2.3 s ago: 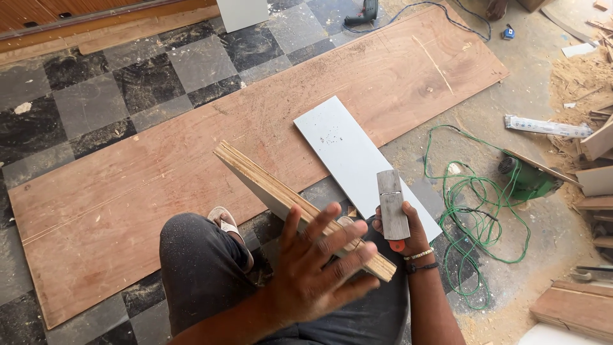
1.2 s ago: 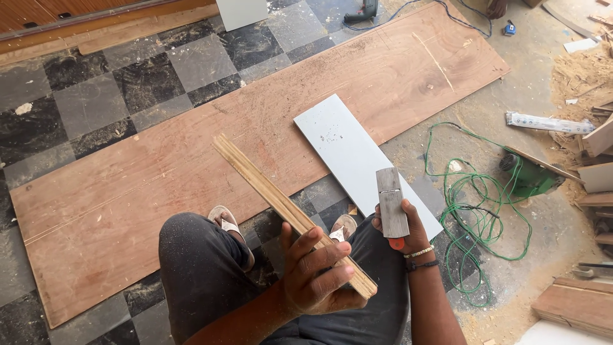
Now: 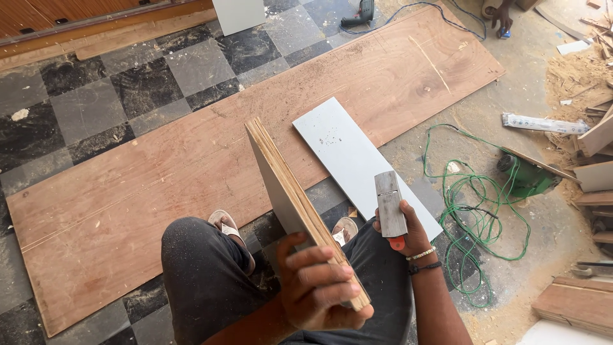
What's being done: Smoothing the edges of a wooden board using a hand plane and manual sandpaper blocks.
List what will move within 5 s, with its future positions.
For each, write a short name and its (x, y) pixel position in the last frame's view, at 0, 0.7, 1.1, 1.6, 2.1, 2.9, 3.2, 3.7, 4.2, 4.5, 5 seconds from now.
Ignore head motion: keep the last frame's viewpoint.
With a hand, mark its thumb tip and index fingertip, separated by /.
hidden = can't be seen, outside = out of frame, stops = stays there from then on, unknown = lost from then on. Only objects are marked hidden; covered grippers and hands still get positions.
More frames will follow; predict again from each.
white laminated plywood board: (290, 206) (297, 207) (284, 208) (295, 212) (287, 217) (290, 217) (289, 222) (289, 212) (291, 208) (301, 219) (297, 215)
hand plane with red knob: (391, 206) (415, 240) (403, 299) (382, 289) (324, 226) (372, 287) (319, 224) (363, 267) (390, 287) (320, 194) (389, 276)
left hand: (373, 313)/(354, 290) (380, 281)/(364, 285) (361, 278)/(311, 247) (251, 129)/(274, 136) (231, 124)/(260, 144) (227, 131)/(258, 146) (239, 130)/(267, 148) (229, 128)/(261, 147) (230, 125)/(261, 145) (243, 129)/(274, 144) (240, 131)/(272, 149)
right hand: (406, 202)/(384, 200) (443, 239)/(405, 229) outside/(418, 307) (387, 340)/(378, 314) (335, 269)/(335, 256) (373, 328)/(369, 314) (334, 267)/(328, 243) (365, 305)/(360, 286) (391, 319)/(383, 297) (337, 235)/(336, 214) (394, 305)/(393, 284)

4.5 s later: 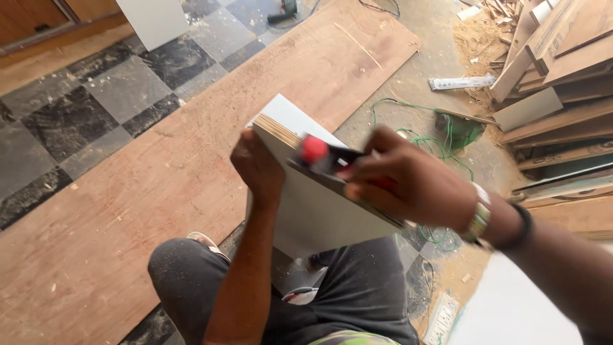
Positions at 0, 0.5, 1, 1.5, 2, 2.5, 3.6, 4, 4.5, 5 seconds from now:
white laminated plywood board: (314, 206) (310, 203) (305, 201) (313, 203) (301, 219) (323, 226) (320, 206) (321, 192) (314, 188) (332, 208)
hand plane with red knob: (340, 174) (415, 231) (399, 209) (325, 148) (355, 188) (350, 191) (348, 191) (351, 189) (348, 191) (345, 192)
left hand: (240, 131)/(267, 141) (237, 133)/(267, 146) (227, 139)/(254, 149) (232, 138)/(260, 147) (214, 177)/(239, 171) (335, 277)/(305, 240) (419, 274)/(403, 249) (403, 249)/(400, 216) (357, 229)/(354, 202) (322, 215)/(295, 182)
right hand: (367, 206)/(358, 189) (428, 253)/(420, 237) (415, 241)/(403, 223) (344, 172)/(338, 163) (370, 180)/(350, 184) (363, 183)/(343, 192) (359, 183)/(345, 195) stops

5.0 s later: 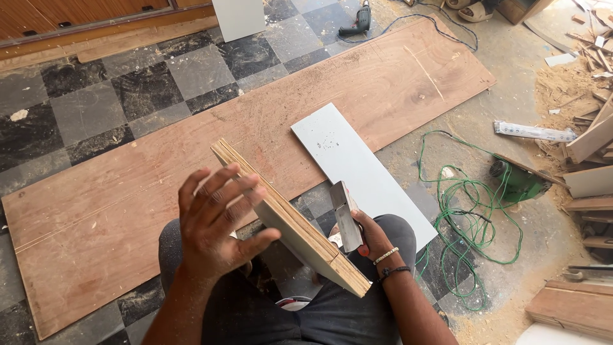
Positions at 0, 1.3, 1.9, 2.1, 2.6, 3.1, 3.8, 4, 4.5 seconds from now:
white laminated plywood board: (292, 228) (293, 220) (272, 221) (264, 226) (266, 213) (278, 220) (266, 221) (262, 226) (279, 233)
hand plane with red knob: (346, 218) (432, 277) (370, 282) (312, 234) (334, 233) (411, 304) (375, 282) (364, 274) (177, 126)
left hand: (281, 232)/(263, 194) (222, 144)/(242, 155) (204, 144)/(238, 156) (205, 138)/(241, 155) (207, 142)/(241, 155) (201, 147)/(237, 159) (189, 157)/(228, 167) (191, 156)/(231, 165) (207, 156)/(240, 157)
right hand: (357, 213)/(347, 217) (444, 304)/(430, 267) (372, 320)/(371, 278) (321, 288)/(321, 255) (342, 279)/(334, 245) (416, 341)/(402, 302) (385, 329)/(369, 291) (366, 322)/(357, 287) (181, 142)/(197, 136)

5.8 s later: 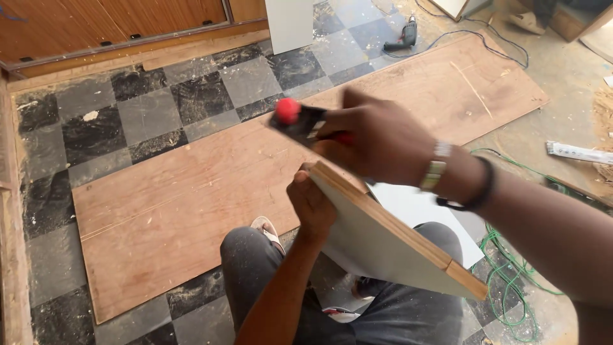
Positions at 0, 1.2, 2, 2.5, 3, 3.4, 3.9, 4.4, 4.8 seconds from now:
white laminated plywood board: (374, 244) (366, 234) (347, 242) (284, 254) (311, 245) (339, 237) (354, 215) (399, 243) (389, 247)
hand plane with red knob: (316, 132) (457, 255) (480, 215) (425, 324) (417, 303) hidden hidden hidden hidden
left hand: (306, 174)/(328, 183) (299, 184)/(321, 189) (259, 194)/(285, 194) (230, 196)/(242, 185) unknown
right hand: (328, 158)/(333, 149) (466, 299)/(461, 280) (487, 216)/(478, 220) (425, 316)/(427, 319) (414, 308)/(414, 307) (413, 303)/(414, 303) (499, 257)/(489, 249) (508, 284)/(484, 249) (504, 291)/(489, 270)

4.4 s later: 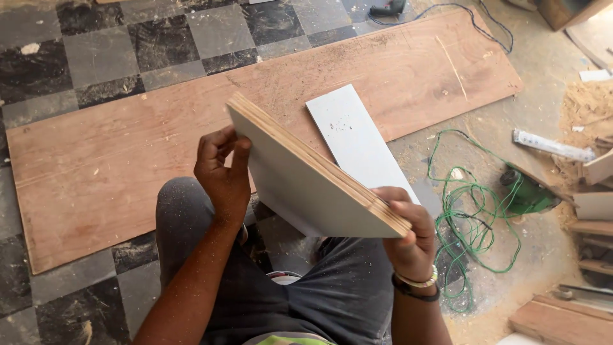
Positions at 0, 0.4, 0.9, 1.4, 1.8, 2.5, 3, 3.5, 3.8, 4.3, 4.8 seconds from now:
white laminated plywood board: (306, 187) (292, 189) (352, 193) (412, 196) (380, 204) (280, 191) (288, 185) (285, 196) (288, 200) (288, 207) (286, 207)
left hand: (243, 137)/(234, 126) (241, 127)/(233, 107) (291, 196)/(282, 159) (314, 207)/(303, 205) (327, 195)/(322, 178) (340, 219)/(339, 193) (129, 155)/(107, 116) (79, 156)/(95, 138) (92, 157)/(90, 149) (82, 169)/(85, 162) (70, 166)/(77, 158)
right hand: (407, 236)/(391, 199) (404, 244)/(393, 222) (496, 220)/(485, 191) (575, 233)/(562, 189) (590, 304)/(581, 247) (366, 240)/(386, 204) (434, 240)/(452, 220) (425, 241)/(449, 231) (420, 236)/(445, 230) (418, 246)/(445, 235) (419, 246)/(447, 236)

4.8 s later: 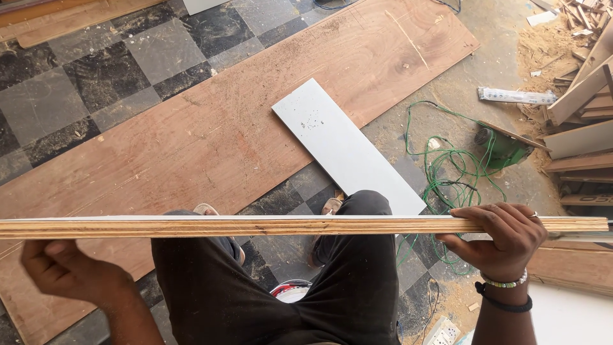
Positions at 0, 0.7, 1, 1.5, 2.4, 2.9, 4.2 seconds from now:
white laminated plywood board: (302, 225) (304, 227) (304, 228) (303, 228) (303, 228) (305, 231) (283, 233)
left hand: (58, 242)/(60, 231) (37, 239)/(33, 233) (17, 241)/(27, 232) (17, 250)/(28, 236) (25, 257)/(35, 237) (128, 264)/(59, 245) (288, 255)/(244, 233)
right hand: (436, 230)/(458, 214) (435, 232)/(457, 215) (434, 234)/(456, 217) (435, 235)/(457, 218) (434, 236)/(456, 218) (436, 237)/(460, 221) (367, 242)/(363, 214)

